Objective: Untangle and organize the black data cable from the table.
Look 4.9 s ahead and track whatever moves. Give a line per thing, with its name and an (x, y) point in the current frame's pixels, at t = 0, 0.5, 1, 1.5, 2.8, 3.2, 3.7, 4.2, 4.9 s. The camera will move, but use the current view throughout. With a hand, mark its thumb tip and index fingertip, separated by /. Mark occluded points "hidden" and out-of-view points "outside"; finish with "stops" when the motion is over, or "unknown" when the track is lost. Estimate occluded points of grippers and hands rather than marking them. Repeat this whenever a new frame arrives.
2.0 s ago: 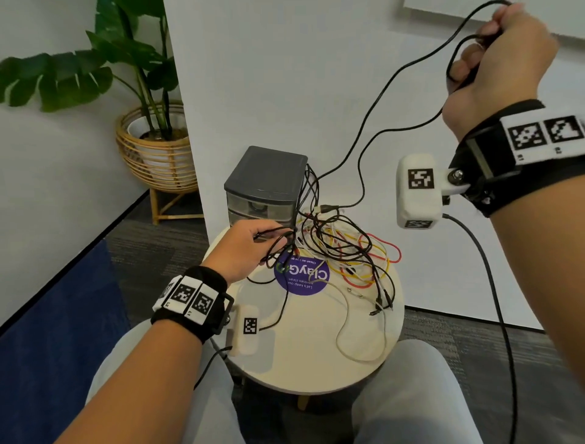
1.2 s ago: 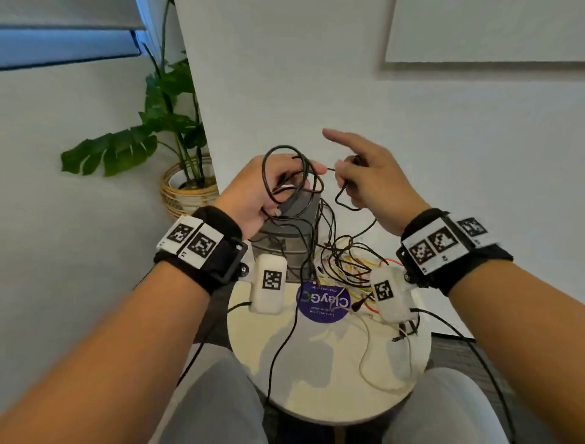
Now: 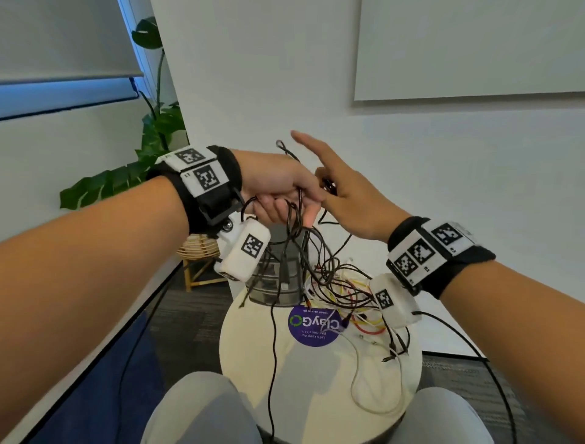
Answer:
black USB data cable: (292, 215) (279, 225) (273, 166) (248, 161) (271, 239) (270, 240) (291, 205) (286, 214) (301, 268)
thin black cable: (329, 194) (341, 200) (378, 186) (371, 203) (326, 273) (323, 277) hidden hidden hidden
left hand: (321, 197)/(306, 223) (315, 208)/(303, 223) (306, 131)/(291, 158) (271, 121)/(265, 142) (287, 204)/(291, 211) (276, 212)/(293, 211) (275, 179)/(306, 158) (261, 212)/(267, 213) (268, 278)/(276, 278)
right hand: (309, 187)/(294, 136) (346, 174)/(330, 182) (393, 181)/(380, 172) (387, 203)/(373, 194) (326, 265)/(325, 254) (325, 266)/(320, 259) (293, 248)/(284, 249) (334, 227)/(316, 239) (340, 270)/(328, 271)

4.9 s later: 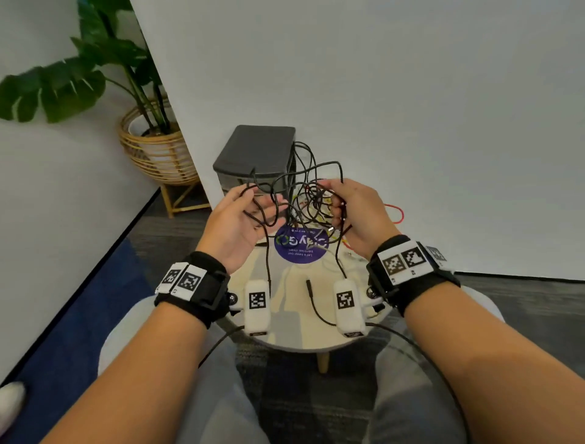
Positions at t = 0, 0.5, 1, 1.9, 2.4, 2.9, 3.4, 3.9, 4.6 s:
black USB data cable: (288, 181) (286, 184) (288, 190) (290, 209) (293, 211) (312, 193) (294, 194) (293, 182) (295, 179)
left hand: (251, 193)/(260, 192) (245, 184)/(260, 192) (252, 182)/(273, 181) (285, 199)/(296, 188) (291, 197)/(298, 181) (296, 202)/(309, 197) (284, 201)/(294, 201) (283, 196)/(292, 187) (295, 184)/(289, 125)
right hand: (332, 183)/(319, 185) (346, 184)/(330, 186) (337, 201)/(338, 172) (296, 194)/(299, 197) (295, 198)/(297, 214) (346, 170)/(331, 178) (301, 185)/(295, 192) (305, 179)/(296, 179) (291, 177)/(295, 183)

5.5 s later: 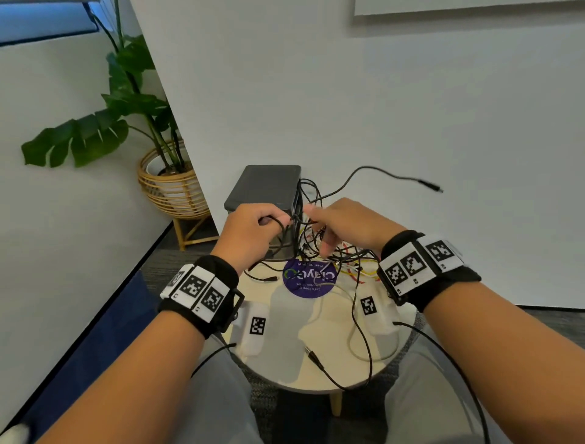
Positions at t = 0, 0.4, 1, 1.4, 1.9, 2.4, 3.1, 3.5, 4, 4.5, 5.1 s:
black USB data cable: (297, 220) (291, 214) (279, 190) (274, 186) (287, 170) (317, 149) (300, 176) (272, 173) (270, 202) (272, 203) (265, 200)
left hand: (285, 218)/(292, 221) (251, 201)/(262, 206) (214, 184)/(228, 175) (274, 190)/(284, 182) (229, 127)/(258, 132) (253, 161)/(246, 164) (254, 130)/(297, 131) (226, 147)/(223, 127) (269, 199)/(291, 186) (255, 173)/(289, 171) (243, 174)/(263, 191)
right hand: (305, 205)/(311, 233) (338, 168)/(344, 190) (366, 139)/(353, 150) (299, 177)/(279, 121) (322, 155)/(338, 196) (348, 135)/(332, 153) (310, 162)/(302, 189) (290, 187)/(283, 191) (280, 185)/(282, 202) (290, 214)/(297, 236) (302, 200)/(296, 216)

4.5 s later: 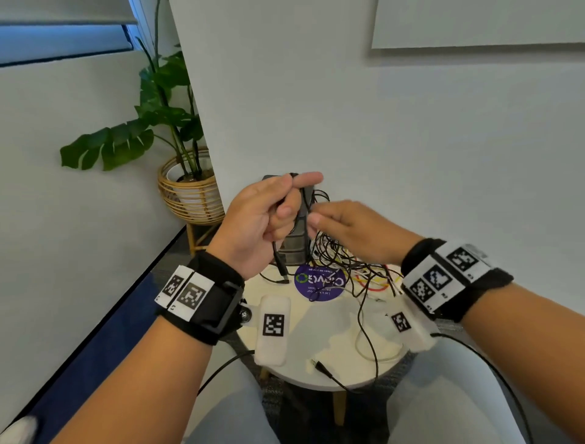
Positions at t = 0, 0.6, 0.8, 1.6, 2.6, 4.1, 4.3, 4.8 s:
black USB data cable: (297, 206) (290, 204) (284, 215) (280, 197) (301, 177) (283, 177) (297, 198) (274, 184)
left hand: (286, 179)/(313, 179) (273, 180)/(290, 195) (267, 177)/(285, 177) (277, 165)/(283, 152) (302, 158)/(321, 179) (286, 156)/(301, 151) (304, 175)/(319, 207) (264, 151)/(285, 143)
right hand: (312, 217)/(317, 237) (323, 205)/(315, 220) (305, 252)/(315, 268) (293, 235)/(312, 257) (316, 159)/(327, 181) (300, 219)/(312, 238) (315, 172)/(332, 184) (301, 225)/(311, 236)

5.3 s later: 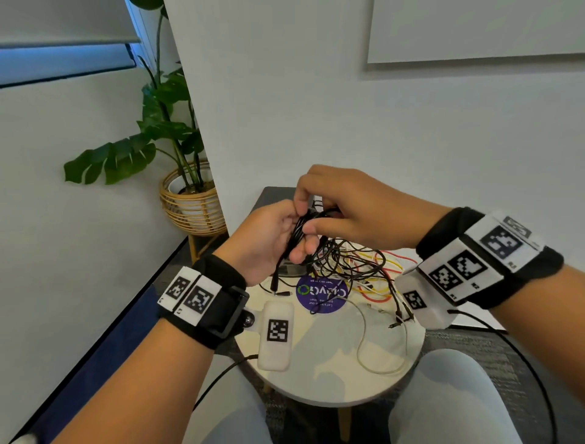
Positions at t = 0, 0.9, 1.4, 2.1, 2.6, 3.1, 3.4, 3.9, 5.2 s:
black USB data cable: (300, 231) (322, 267) (329, 257) (318, 252) (321, 254) (307, 243) (297, 234) (309, 250) (306, 249)
left hand: (303, 208)/(322, 215) (314, 240)/(321, 268) (317, 239)/(325, 255) (309, 226)/(323, 229) (309, 227)/(321, 226) (294, 219)/(304, 218) (285, 205)/(294, 205) (303, 223)/(314, 227) (298, 230)/(311, 241)
right hand: (304, 224)/(302, 211) (321, 247)/(322, 253) (328, 235)/(324, 243) (338, 243)/(339, 253) (326, 239)/(315, 243) (321, 267)/(313, 261) (321, 245)/(318, 257) (320, 246)/(315, 232) (319, 252)/(299, 214)

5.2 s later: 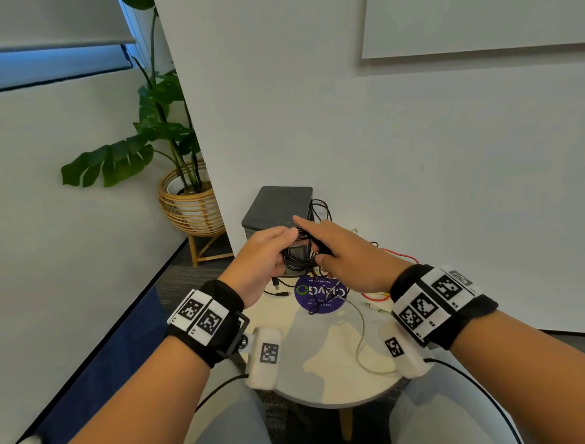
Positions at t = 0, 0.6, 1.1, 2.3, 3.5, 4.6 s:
black USB data cable: (302, 250) (309, 237) (305, 232) (305, 238) (285, 314) (278, 325)
left hand: (292, 230)/(307, 241) (287, 239)/(295, 245) (290, 229)/(290, 228) (296, 231)/(296, 227) (279, 303)/(283, 299) (275, 296)/(277, 294)
right hand: (315, 252)/(294, 214) (312, 244)/(305, 202) (315, 242)/(305, 196) (308, 258)/(306, 263) (294, 310)/(293, 312) (326, 268)/(322, 266)

